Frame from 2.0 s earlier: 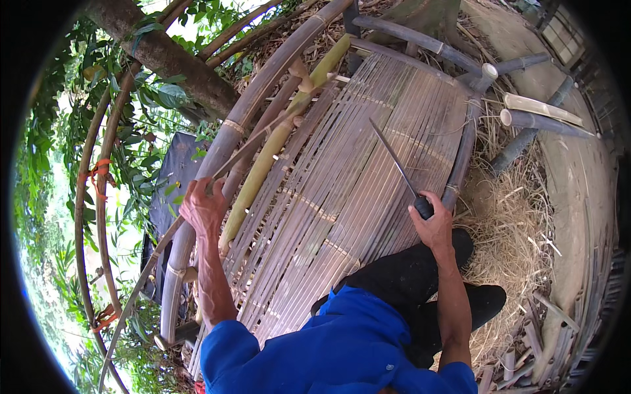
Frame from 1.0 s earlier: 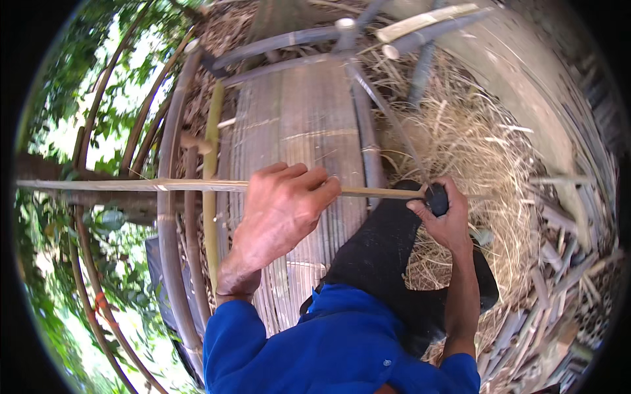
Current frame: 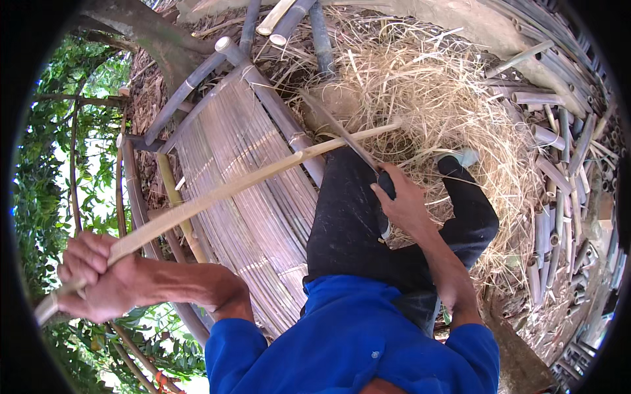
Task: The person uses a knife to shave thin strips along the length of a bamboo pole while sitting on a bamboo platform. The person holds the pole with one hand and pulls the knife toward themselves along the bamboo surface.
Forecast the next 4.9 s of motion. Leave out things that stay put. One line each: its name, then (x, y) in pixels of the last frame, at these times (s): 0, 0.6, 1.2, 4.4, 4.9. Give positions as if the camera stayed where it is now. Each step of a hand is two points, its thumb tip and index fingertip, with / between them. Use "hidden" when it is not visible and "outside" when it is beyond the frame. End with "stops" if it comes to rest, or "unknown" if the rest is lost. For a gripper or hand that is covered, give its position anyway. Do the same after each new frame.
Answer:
long knife with black handle: (350, 141) (328, 133) (239, 190) (328, 110) (328, 110)
long thin bamboo strip: (202, 202) (234, 167) (242, 167) hidden hidden
left hand: (60, 295)/(75, 284) (134, 301)/(181, 222) (136, 294)/(182, 225) unknown
right hand: (376, 186)/(383, 165) (343, 161)/(351, 148) (316, 172)/(322, 152) (345, 129)/(353, 122) (339, 125)/(348, 117)

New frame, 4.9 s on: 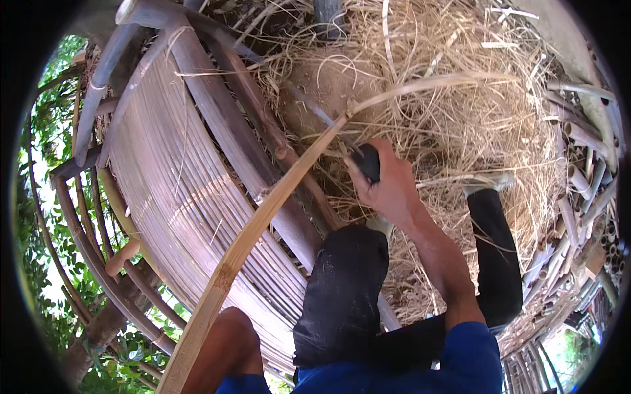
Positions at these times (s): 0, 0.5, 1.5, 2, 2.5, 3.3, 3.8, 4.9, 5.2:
long knife with black handle: (330, 123) (351, 104) outside (299, 361) outside (297, 258) (286, 235) (349, 233) outside
long thin bamboo strip: hidden (213, 289) outside outside outside outside outside hidden hidden
right hand: (349, 162)/(368, 142) (367, 162)/(383, 143) outside (332, 374)/(342, 368) (303, 390)/(302, 392) (336, 288)/(347, 278) (332, 263)/(343, 250) (369, 279)/(382, 262) outside

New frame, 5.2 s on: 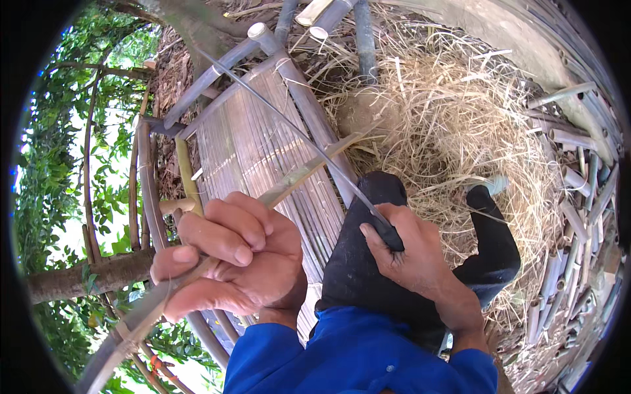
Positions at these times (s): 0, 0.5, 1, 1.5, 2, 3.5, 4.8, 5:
long knife with black handle: (311, 144) (280, 188) (311, 166) (336, 131) (338, 138) (297, 170) (396, 137) (356, 140)
long thin bamboo strip: (248, 215) (269, 228) (256, 221) (250, 199) (262, 190) (256, 203) (265, 184) (267, 179)
left hand: (182, 335)/(171, 257) (193, 346)/(205, 283) (175, 336)/(194, 276) (157, 304)/(181, 254) (141, 305)/(167, 260) (157, 306)/(160, 259) (121, 277)/(141, 258) (122, 259)/(142, 251)
right hand: (365, 233)/(374, 214) (347, 231)/(353, 215) (357, 210)/(360, 195) (365, 180)/(370, 169) (377, 169)/(380, 161) (355, 212)/(358, 196) (401, 159)/(405, 152) (377, 161)/(382, 155)

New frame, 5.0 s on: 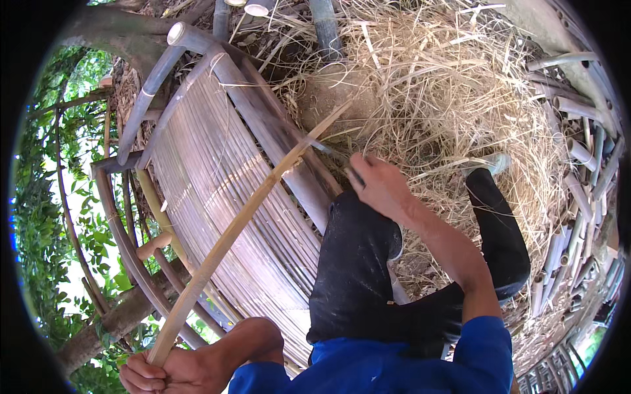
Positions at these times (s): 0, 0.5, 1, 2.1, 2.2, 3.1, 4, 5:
long knife with black handle: (323, 149) (379, 124) (270, 238) (278, 203) (275, 201) (401, 133) (543, 215) (576, 168)
long thin bamboo strip: (212, 263) (211, 265) (195, 366) (221, 329) (220, 328) (115, 233) (406, 286) (414, 277)
left hand: outside outside outside outside outside (113, 289)/(117, 274) (396, 317)/(405, 283) (354, 337)/(357, 317)
right hand: (353, 172)/(360, 164) (390, 146)/(390, 134) (330, 273)/(333, 257) (343, 231)/(347, 227) (345, 224)/(348, 218) (402, 159)/(411, 148) (521, 271)/(518, 256) (558, 223)/(549, 210)

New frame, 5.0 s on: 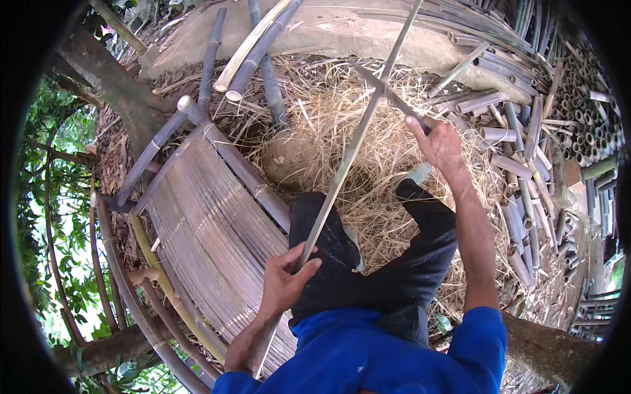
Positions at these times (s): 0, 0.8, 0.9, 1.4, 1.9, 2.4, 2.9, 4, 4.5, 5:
long knife with black handle: (399, 102) (323, 237) (333, 217) (437, 112) (324, 240) (359, 164) (329, 194) (423, 131) (395, 139) (336, 150)
long thin bamboo strip: (333, 192) (323, 213) (326, 209) (328, 211) (317, 217) (308, 218) (306, 223) (285, 269) (246, 194) (200, 191)
left hand: (314, 259)/(312, 245) (318, 248)/(322, 236) (317, 254)/(321, 241) (296, 290)/(303, 287) (316, 256)/(315, 240) (304, 270)/(306, 257) (310, 256)/(310, 234) (262, 304)/(272, 291) (235, 266)/(225, 246) (94, 231)/(118, 217)
right hand: (400, 127)/(414, 140) (339, 247)/(360, 230) (348, 229)/(370, 215) (434, 134)/(437, 146) (339, 248)/(363, 233) (376, 178)/(392, 181) (340, 229)/(357, 223) (419, 131)/(414, 141) (377, 137)/(376, 150) (357, 178)/(364, 170)

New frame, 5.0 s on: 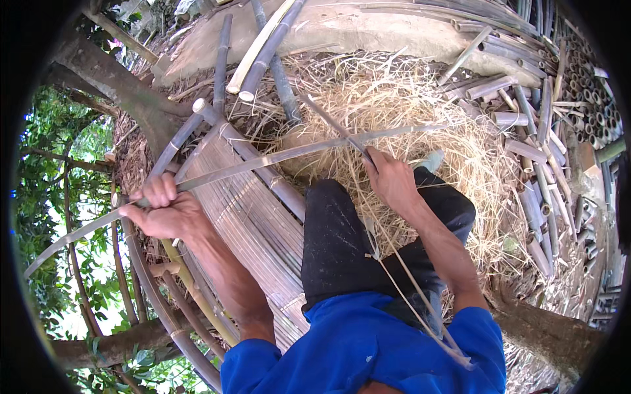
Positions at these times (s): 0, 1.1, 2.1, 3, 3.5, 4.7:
long knife with black handle: (345, 135) (394, 177) (294, 251) (373, 173) (330, 222) (333, 187)
long thin bamboo strip: (217, 176) (239, 223) (267, 264) (280, 253) (284, 264) (294, 248)
left hand: (120, 214)/(142, 200) (173, 278)/(207, 241) (196, 361)/(213, 333) (187, 368)/(209, 339) (225, 386)/(240, 354) (223, 376)/(241, 349)
right hand: (367, 161)/(373, 153) (397, 206)/(399, 184) (327, 253)/(328, 246) (377, 188)/(379, 183) (351, 239)/(355, 232) (356, 215)/(359, 208)

